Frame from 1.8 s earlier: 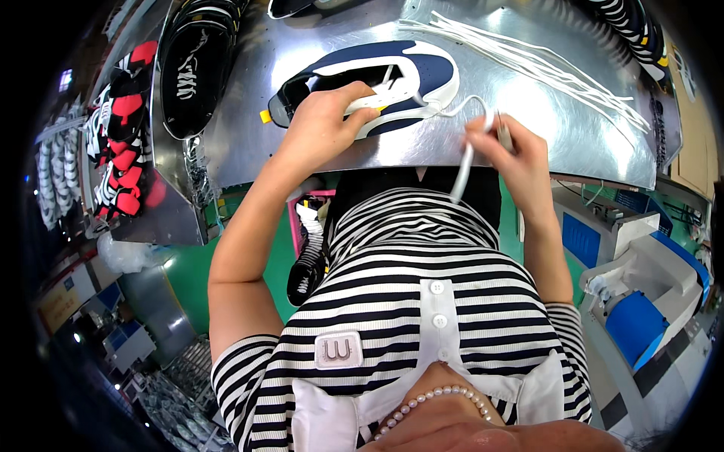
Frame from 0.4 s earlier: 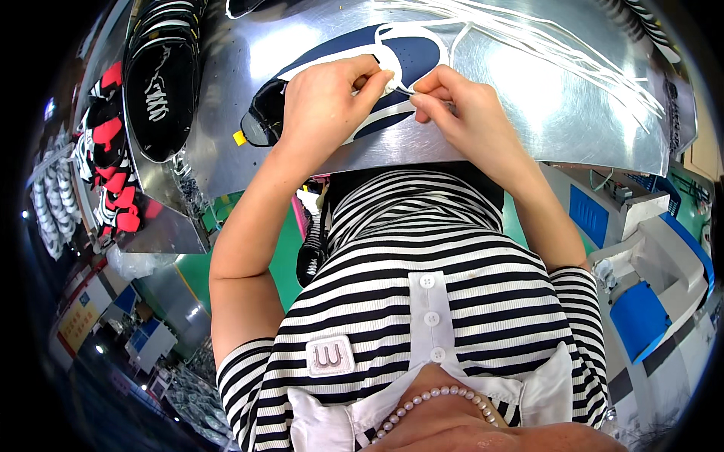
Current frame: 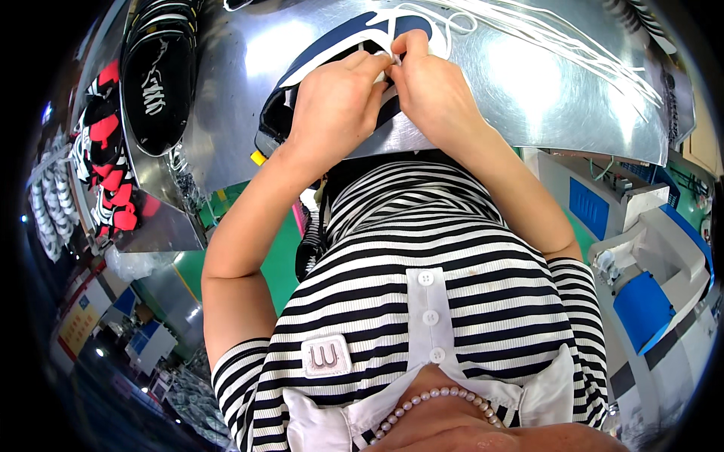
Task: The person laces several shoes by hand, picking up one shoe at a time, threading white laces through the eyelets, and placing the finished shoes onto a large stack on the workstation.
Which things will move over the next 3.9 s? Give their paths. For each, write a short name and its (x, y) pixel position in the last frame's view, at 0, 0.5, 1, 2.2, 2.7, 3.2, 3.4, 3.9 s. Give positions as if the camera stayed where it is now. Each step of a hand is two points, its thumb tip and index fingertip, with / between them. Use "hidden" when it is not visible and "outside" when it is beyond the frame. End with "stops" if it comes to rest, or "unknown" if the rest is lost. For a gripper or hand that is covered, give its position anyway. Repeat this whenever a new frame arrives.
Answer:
navy and white shoe upper: (345, 73) (333, 68) (332, 72) (392, 68) (374, 71) (382, 69) (382, 69) (371, 80)
white shoelace: (424, 20) (413, 119) (405, 112) (396, 68) (377, 68) (421, 93) (424, 89) (423, 104)
small metal lacing hook: hidden (483, 38) (474, 49) (509, 40) (467, 64) (511, 54) (464, 54) (437, 60)
left hand: (383, 84)/(390, 62) (365, 114)/(375, 87) (349, 67)/(352, 64) (343, 63)/(349, 58) (315, 62)/(325, 55) (398, 54)/(395, 48) (428, 45)/(422, 34) (397, 58)/(400, 82)
right hand: (393, 74)/(406, 57) (439, 52)/(458, 36) (423, 57)/(457, 42) (472, 37)/(501, 35) (439, 64)/(442, 68) (485, 46)/(470, 36) (429, 55)/(426, 54) (405, 74)/(419, 42)

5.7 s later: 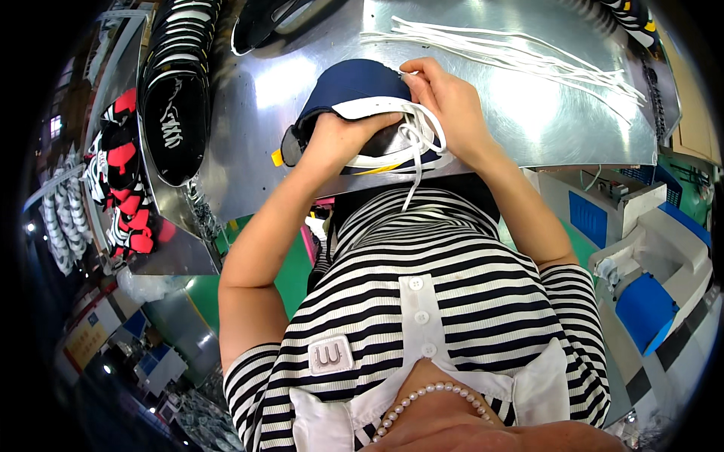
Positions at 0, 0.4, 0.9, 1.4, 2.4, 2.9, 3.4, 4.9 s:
navy and white shoe upper: (364, 119) (369, 128) (367, 133) (368, 130) (357, 137) (353, 135) (353, 154) (367, 128)
white shoelace: (420, 136) (408, 139) (408, 141) (408, 141) (407, 157) (401, 158) (399, 156) (411, 126)
small metal lacing hook: (409, 73) hidden hidden hidden (415, 119) (411, 124) (400, 111) (447, 107)
left hand: (400, 117)/(389, 110) (267, 207)/(254, 200) (384, 144)/(364, 131) (393, 156)/(384, 144) (392, 168)/(378, 153) (396, 169)/(381, 154) (375, 140)/(350, 113) (368, 122)/(346, 86)
right hand: (407, 80)/(409, 73) (407, 72)/(413, 66) (423, 132)/(422, 117) (409, 149)/(419, 135) (398, 131)/(390, 118) (396, 128)/(388, 117) (373, 126)/(374, 115) (432, 110)/(440, 98)

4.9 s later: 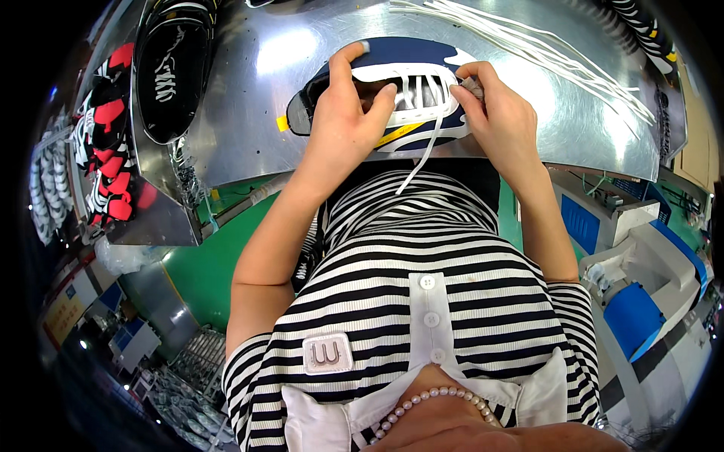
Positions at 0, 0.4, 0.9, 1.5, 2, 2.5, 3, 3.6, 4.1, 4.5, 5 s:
navy and white shoe upper: (387, 95) (388, 96) (402, 70) (391, 80) (387, 81) (389, 78) (390, 79) (390, 81) (393, 93) (395, 95) (395, 108)
white shoelace: (430, 102) (429, 99) (453, 86) (438, 75) (428, 71) (431, 97) (435, 99) (432, 104) (423, 121) (437, 107) (423, 109)
small metal lacing hook: (471, 88) (465, 80) (478, 132) (480, 81) (457, 85) (472, 123) (474, 123) (452, 109) (431, 97) (442, 91) (459, 83)
left hand: (386, 90)/(367, 50) (371, 100)/(369, 70) (427, 117)/(414, 95) (414, 103)/(410, 78) (422, 103)/(408, 81) (423, 101)/(405, 84) (425, 103)/(407, 85) (426, 123)/(419, 109) (409, 126)/(413, 120) (414, 132)/(413, 121) (412, 92)/(376, 59)
right hand: (455, 89)/(465, 78) (451, 80)/(461, 73) (449, 131)/(448, 127) (448, 81)/(447, 70) (426, 82)/(434, 73) (456, 119)/(459, 113) (454, 119)/(458, 118) (434, 112)/(445, 114) (441, 108)/(438, 98) unknown

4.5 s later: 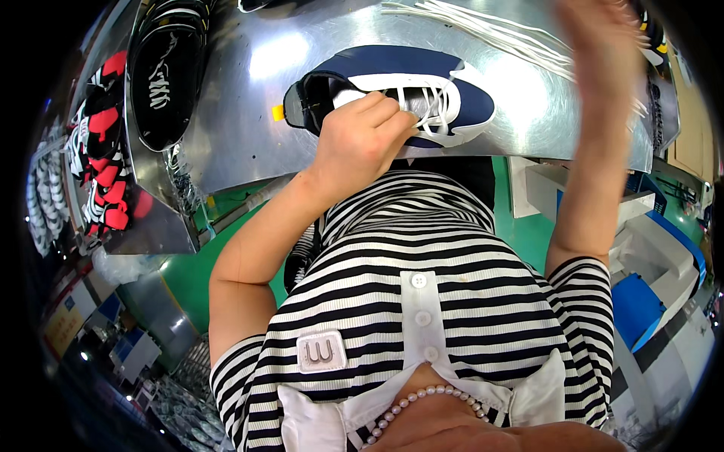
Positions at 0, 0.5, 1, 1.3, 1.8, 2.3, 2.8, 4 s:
navy and white shoe upper: (389, 96) (389, 109) (386, 105) (385, 103) (386, 99) (391, 100) (388, 101) (413, 77)
white shoelace: (432, 106) (417, 109) (424, 111) (426, 111) (417, 112) (448, 105) stops
small metal lacing hook: (436, 91) (453, 82) (445, 71) (447, 77) (434, 73) (423, 69) (430, 70) (467, 117)
left hand: (409, 133)/(408, 122) (406, 92)/(370, 60) (416, 94)/(384, 64) (420, 97)/(392, 68) (402, 103)/(397, 75) (379, 87)/(362, 49) (374, 115)/(371, 63) (401, 114)/(400, 91)

